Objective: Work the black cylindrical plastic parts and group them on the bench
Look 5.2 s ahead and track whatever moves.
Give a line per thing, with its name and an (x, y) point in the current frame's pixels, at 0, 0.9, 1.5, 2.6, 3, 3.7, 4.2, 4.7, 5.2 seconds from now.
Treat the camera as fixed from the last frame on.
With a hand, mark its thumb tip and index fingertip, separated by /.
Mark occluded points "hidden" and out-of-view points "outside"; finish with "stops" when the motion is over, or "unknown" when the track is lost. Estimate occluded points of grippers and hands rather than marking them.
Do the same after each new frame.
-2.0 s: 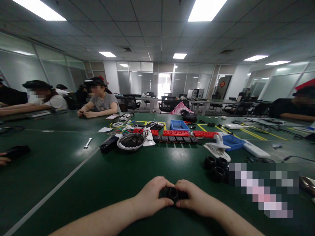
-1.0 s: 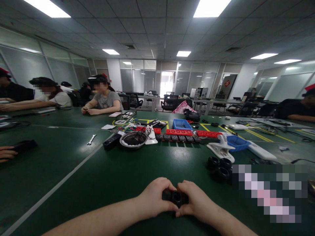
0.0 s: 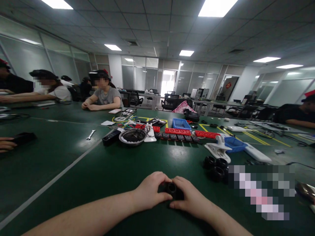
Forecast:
right hand: (170, 208)/(168, 189) (173, 200)/(172, 193) (171, 203)/(168, 191) (165, 198)/(172, 190) (173, 201)/(171, 193) (174, 203)/(176, 194) (169, 203)/(168, 185) (165, 201)/(173, 191) (169, 201)/(173, 192)

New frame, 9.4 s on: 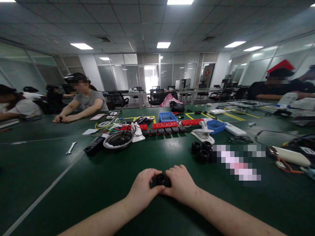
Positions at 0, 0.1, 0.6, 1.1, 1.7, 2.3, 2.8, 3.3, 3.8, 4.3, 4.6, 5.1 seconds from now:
left hand: (162, 186)/(162, 177) (162, 186)/(163, 176) (162, 192)/(164, 182) (162, 191)/(168, 178) (161, 189)/(166, 176) (161, 188)/(163, 179) (162, 190)/(163, 181) (163, 192)/(164, 181) (163, 192)/(164, 180) (160, 189)/(164, 176) (163, 192)/(161, 181) (161, 193)/(164, 181)
right hand: (160, 191)/(168, 183) (161, 197)/(164, 180) (159, 199)/(168, 186) (167, 197)/(166, 186) (166, 194)/(164, 185) (163, 197)/(163, 182) (159, 194)/(166, 183) (163, 196)/(167, 185) (166, 195)/(166, 186) (164, 194)/(161, 181) (162, 195)/(166, 183) (168, 197)/(165, 188)

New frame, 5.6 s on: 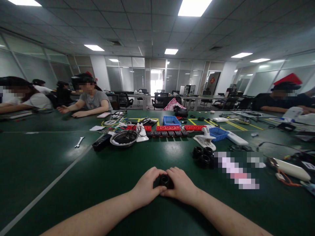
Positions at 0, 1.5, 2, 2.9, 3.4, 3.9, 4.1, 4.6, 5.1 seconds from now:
black cylindrical threaded plastic body: (164, 180) (163, 181) (162, 180) (162, 178) (164, 179) (160, 181) (160, 182) (156, 177) (158, 183)
black round plastic cap: (165, 178) (164, 179) (162, 178) (163, 175) (164, 177) (162, 177) (163, 179) (171, 166) (168, 174)
left hand: (163, 188)/(167, 175) (165, 189)/(166, 178) (163, 188)/(162, 178) (163, 185)/(163, 176) (165, 188)/(163, 178) (165, 198)/(161, 168) (163, 189)/(161, 182) (161, 183)/(158, 174) (161, 192)/(156, 183)
right hand: (162, 195)/(165, 180) (163, 199)/(161, 179) (164, 190)/(168, 185) (162, 189)/(167, 180) (165, 193)/(167, 183) (166, 178)/(166, 162) (160, 185)/(160, 179) (171, 172)/(173, 169) (170, 183)/(169, 175)

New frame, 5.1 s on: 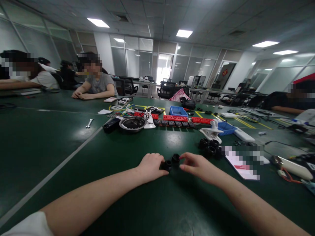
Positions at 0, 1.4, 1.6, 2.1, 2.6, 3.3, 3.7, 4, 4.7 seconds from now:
black round plastic cap: (176, 159) (176, 160) (173, 157) (235, 188) (238, 157) (227, 162) (226, 163) stops
left hand: (169, 174)/(164, 166) (175, 186)/(176, 169) (175, 187)/(176, 169) (175, 186)/(177, 168) stops
right hand: (180, 167)/(178, 161) (185, 161)/(187, 147) (169, 157)/(172, 151) (233, 194)/(227, 186) (233, 157)/(239, 152) (222, 161)/(224, 156) (220, 163)/(222, 154) (219, 163)/(221, 156) (219, 163)/(221, 158)

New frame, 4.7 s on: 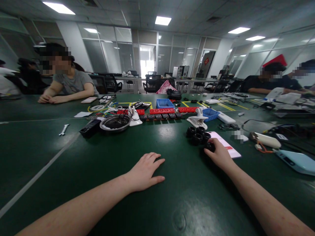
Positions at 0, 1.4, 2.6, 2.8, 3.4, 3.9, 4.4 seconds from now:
black cylindrical plastic fitting: (190, 132) (190, 132) (176, 128) (153, 142) (149, 165) (149, 165) (156, 160)
left hand: (165, 178)/(166, 160) (166, 178)/(166, 160) (163, 165)/(164, 160) (146, 164)/(155, 153) (145, 134)/(143, 123) (144, 176)/(154, 156) (159, 170)/(157, 158)
right hand: (205, 148)/(206, 143) (205, 144)/(211, 142) (174, 129)/(175, 126) (153, 143)/(150, 138) (163, 140)/(158, 146) (161, 176)/(151, 153) (156, 175)/(158, 162)

